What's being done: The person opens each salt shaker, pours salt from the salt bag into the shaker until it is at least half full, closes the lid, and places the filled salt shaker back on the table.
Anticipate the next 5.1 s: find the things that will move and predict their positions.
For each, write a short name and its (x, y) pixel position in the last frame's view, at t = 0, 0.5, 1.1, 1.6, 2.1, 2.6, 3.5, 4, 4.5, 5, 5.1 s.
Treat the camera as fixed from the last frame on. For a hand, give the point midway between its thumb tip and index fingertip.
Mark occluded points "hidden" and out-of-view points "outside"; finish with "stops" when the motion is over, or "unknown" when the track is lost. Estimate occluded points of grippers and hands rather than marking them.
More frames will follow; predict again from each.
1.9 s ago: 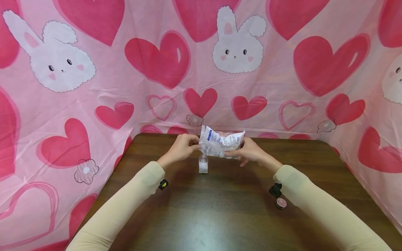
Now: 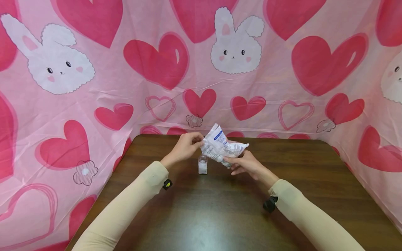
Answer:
white and blue salt bag: (221, 147) (222, 149) (223, 150) (225, 152) (224, 155) (227, 157) (225, 163) (225, 163) (226, 164) (235, 168) (236, 169)
left hand: (204, 143) (206, 142) (209, 142) (216, 142) (222, 143) (226, 145) (224, 150) (217, 155) (218, 157) (228, 164) (231, 165)
right hand: (226, 155) (226, 155) (225, 162) (225, 166) (236, 168) (240, 146) (228, 153) (226, 155) (228, 154) (236, 150) (237, 152)

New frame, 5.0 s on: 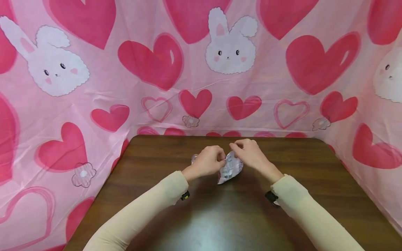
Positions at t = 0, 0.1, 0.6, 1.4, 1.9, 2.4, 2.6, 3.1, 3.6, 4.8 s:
white and blue salt bag: (231, 167) (231, 169) (235, 168) (252, 158) (268, 158) (274, 159) (275, 161) stops
left hand: (224, 163) (226, 165) (233, 170) (220, 165) (213, 159) (207, 158) (206, 159) (205, 159) (202, 156) (189, 162)
right hand: (231, 150) (232, 152) (241, 151) (261, 144) (279, 144) (288, 146) (289, 149) (290, 152) (291, 152) (280, 154)

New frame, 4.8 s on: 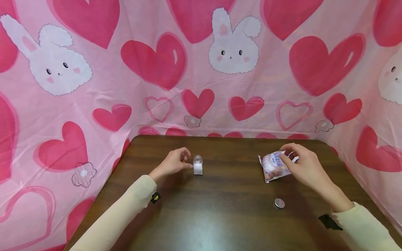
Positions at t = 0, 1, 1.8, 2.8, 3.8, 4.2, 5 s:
round metal shaker lid: (280, 204) (280, 204) (276, 201) (269, 195) (253, 177) (245, 170) (224, 156)
left hand: (190, 163) (196, 164) (198, 165) stops
right hand: (283, 155) (272, 190) (275, 204) (270, 200) (252, 181) (244, 172) (222, 159)

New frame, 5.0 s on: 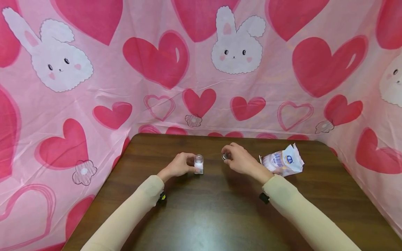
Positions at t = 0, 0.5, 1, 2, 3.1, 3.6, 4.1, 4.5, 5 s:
round metal shaker lid: (225, 156) (211, 152) (200, 155) stops
right hand: (224, 159) (208, 155) (198, 157) (197, 159) (195, 161) stops

